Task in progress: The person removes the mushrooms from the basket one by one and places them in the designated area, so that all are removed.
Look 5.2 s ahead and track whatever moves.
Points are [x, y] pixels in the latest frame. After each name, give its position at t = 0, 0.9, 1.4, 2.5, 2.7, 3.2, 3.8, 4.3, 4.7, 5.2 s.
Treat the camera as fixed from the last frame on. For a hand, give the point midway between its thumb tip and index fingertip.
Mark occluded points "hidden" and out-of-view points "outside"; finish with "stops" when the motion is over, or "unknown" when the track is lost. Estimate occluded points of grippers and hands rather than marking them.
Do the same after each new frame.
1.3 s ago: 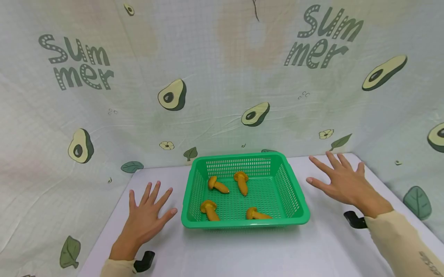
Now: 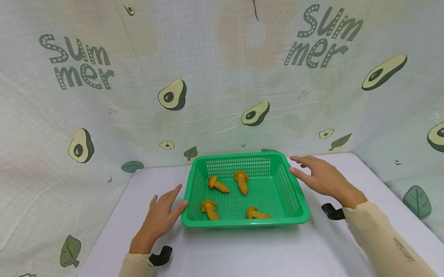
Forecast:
right hand: [294, 166] [274, 170] [260, 174] [246, 191] [246, 194] [248, 205] [250, 213] [252, 215] [252, 215] [250, 207]

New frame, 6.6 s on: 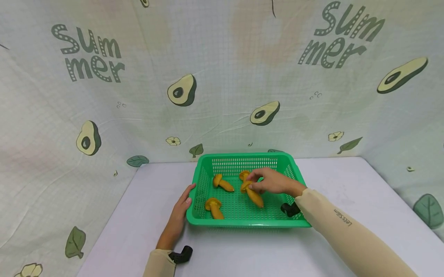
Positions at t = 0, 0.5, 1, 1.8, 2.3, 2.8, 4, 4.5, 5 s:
yellow-orange mushroom: [252, 194] [253, 193] [253, 189] [265, 182] [272, 176] [286, 171] [314, 172] [319, 173] [320, 176]
right hand: [250, 187] [250, 186] [251, 182] [262, 174] [273, 167] [288, 162] [320, 163] [324, 165] [325, 168]

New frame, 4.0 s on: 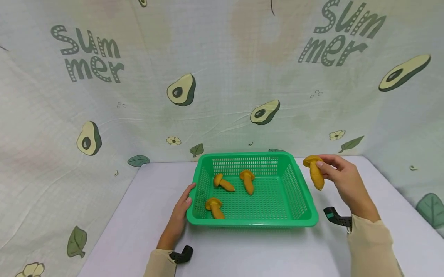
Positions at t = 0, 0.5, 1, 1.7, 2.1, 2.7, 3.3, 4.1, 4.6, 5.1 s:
yellow-orange mushroom: [315, 171] [320, 173] [320, 176] [324, 181] [326, 183] [326, 184] [325, 187] [322, 189] stops
right hand: [320, 163] [325, 164] [326, 167] [329, 171] [332, 173] [331, 175] [330, 178] [327, 180] stops

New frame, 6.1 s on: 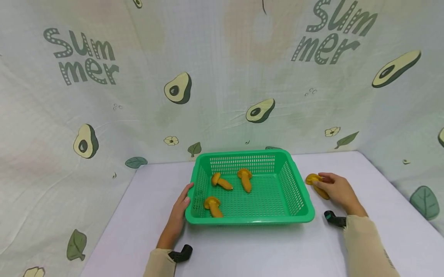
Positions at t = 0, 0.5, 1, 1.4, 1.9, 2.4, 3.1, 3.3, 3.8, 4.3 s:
right hand: [321, 180] [325, 179] [325, 179] [329, 177] [335, 171] [328, 161] [298, 149] [292, 149] [278, 149] [262, 153]

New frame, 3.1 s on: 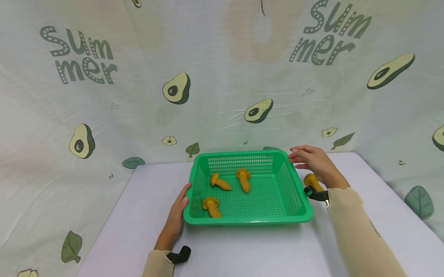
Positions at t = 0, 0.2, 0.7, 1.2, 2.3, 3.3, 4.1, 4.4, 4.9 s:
right hand: [296, 150] [290, 150] [276, 150] [260, 154] [247, 169] [244, 178] [244, 180] [243, 177] [243, 172]

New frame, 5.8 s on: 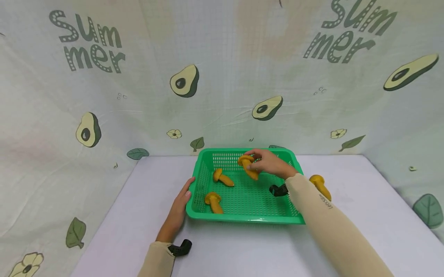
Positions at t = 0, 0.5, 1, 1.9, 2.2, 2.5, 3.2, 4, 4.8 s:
yellow-orange mushroom: [248, 167] [249, 164] [250, 161] [279, 152] [293, 156] [302, 163] [313, 170] [327, 177] [335, 181]
right hand: [246, 163] [249, 160] [249, 156] [281, 147] [296, 150] [306, 156] [319, 164] [333, 170] [343, 176]

